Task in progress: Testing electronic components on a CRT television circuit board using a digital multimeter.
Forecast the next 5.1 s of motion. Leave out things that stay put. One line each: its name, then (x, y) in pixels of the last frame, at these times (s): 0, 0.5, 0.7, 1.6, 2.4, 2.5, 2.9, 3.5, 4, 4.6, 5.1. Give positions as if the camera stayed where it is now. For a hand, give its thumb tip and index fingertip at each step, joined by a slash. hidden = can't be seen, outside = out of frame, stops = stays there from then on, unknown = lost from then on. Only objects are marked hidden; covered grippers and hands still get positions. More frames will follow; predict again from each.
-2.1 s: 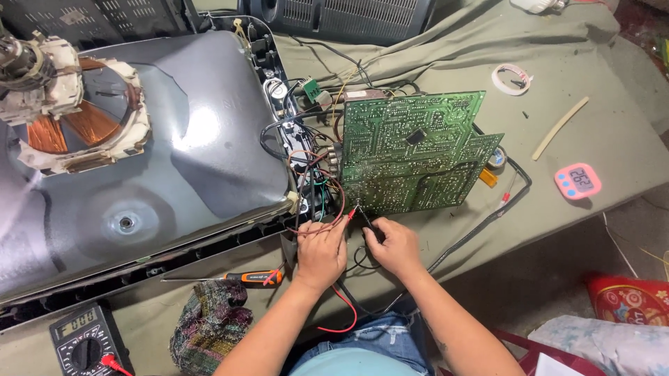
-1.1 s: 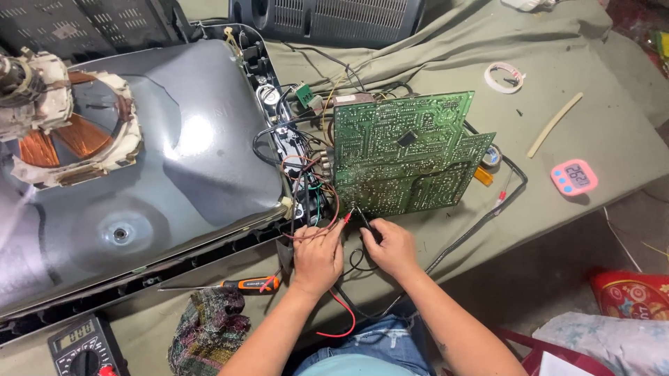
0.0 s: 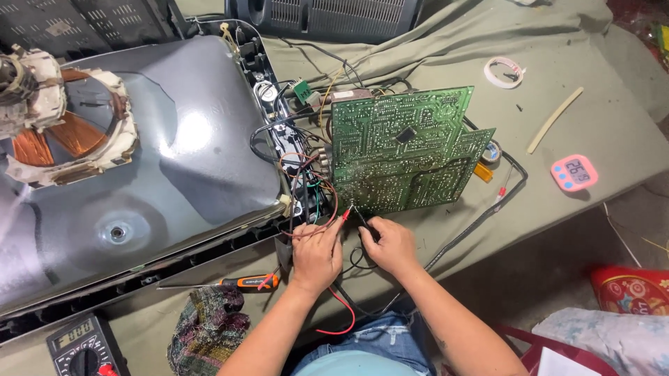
red multimeter probe: (346, 215) (345, 219) (345, 219) (456, 208) (537, 243) (508, 231) (389, 206) (361, 207) stops
black multimeter probe: (370, 229) (379, 226) (404, 219) (479, 236) (554, 280) (525, 264) (416, 219) (384, 219) (385, 221) (384, 222) (384, 227)
left hand: (338, 237)/(343, 219) (336, 239)/(341, 221) (336, 239)/(341, 222) (424, 224)/(449, 211) (492, 253)/(532, 242) (476, 251)/(509, 234) (374, 230)/(388, 209) (346, 231)/(359, 211) stops
right hand: (361, 229)/(368, 231) (372, 224)/(375, 228) (397, 214)/(392, 216) (467, 231)/(474, 230) (546, 269)/(546, 272) (518, 255)/(525, 254) (411, 219)/(408, 218) (380, 221)/(379, 228) (381, 221)/(380, 229) (381, 222)/(382, 231) (379, 226)/(382, 235)

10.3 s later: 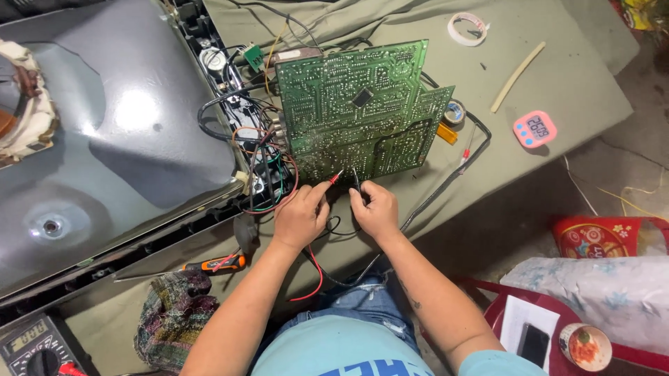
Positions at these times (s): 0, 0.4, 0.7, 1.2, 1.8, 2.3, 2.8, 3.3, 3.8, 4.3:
right hand: (353, 191)/(362, 204) (353, 191)/(359, 202) (350, 190)/(357, 200) (349, 190)/(355, 198) (348, 189)/(354, 195) (346, 188)/(348, 193) (351, 186)/(350, 191) stops

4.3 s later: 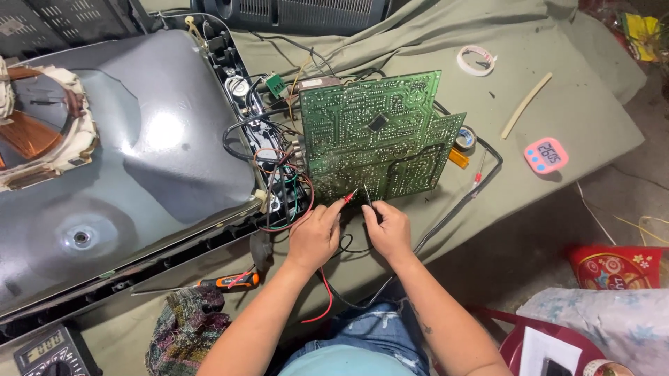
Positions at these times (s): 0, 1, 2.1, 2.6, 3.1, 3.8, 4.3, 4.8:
right hand: (367, 207)/(367, 214) (367, 207)/(368, 216) (361, 210)/(366, 218) (362, 210)/(367, 217) (373, 202)/(371, 210) (368, 202)/(364, 199) stops

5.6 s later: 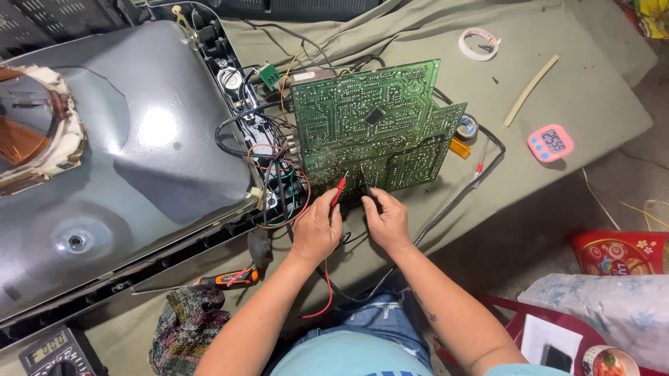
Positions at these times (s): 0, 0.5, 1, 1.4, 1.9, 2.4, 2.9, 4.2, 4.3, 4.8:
red multimeter probe: (338, 193) (346, 187) (351, 189) (351, 190) (354, 194) stops
black multimeter probe: (371, 195) (375, 195) (375, 194) (377, 199) (379, 200) (383, 201) (380, 206) stops
left hand: (337, 207)/(338, 190) (346, 199)/(344, 187) (350, 202)/(345, 197) (349, 202)/(345, 197) (353, 206)/(348, 201) (352, 208)/(345, 206) stops
right hand: (368, 195)/(365, 191) (373, 198)/(367, 193) (374, 196)/(368, 192) (374, 197)/(370, 202) (375, 197)/(374, 204) (377, 202)/(380, 211) (376, 209)/(382, 220) (375, 211)/(381, 220) (375, 211)/(382, 220) (373, 209)/(375, 211)

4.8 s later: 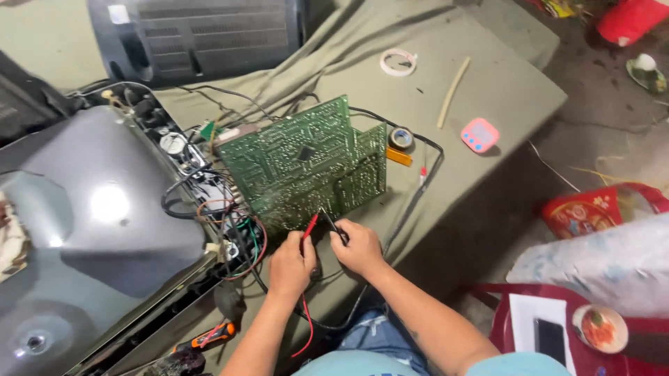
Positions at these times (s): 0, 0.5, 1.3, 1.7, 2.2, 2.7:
red multimeter probe: (309, 227) (310, 230) (310, 228) (310, 228) (311, 228) (312, 248)
left hand: (308, 241)/(304, 240) (310, 241)/(306, 242) (308, 241)/(304, 241) (307, 241)/(303, 240) (309, 241)/(305, 241) (307, 259)/(304, 254)

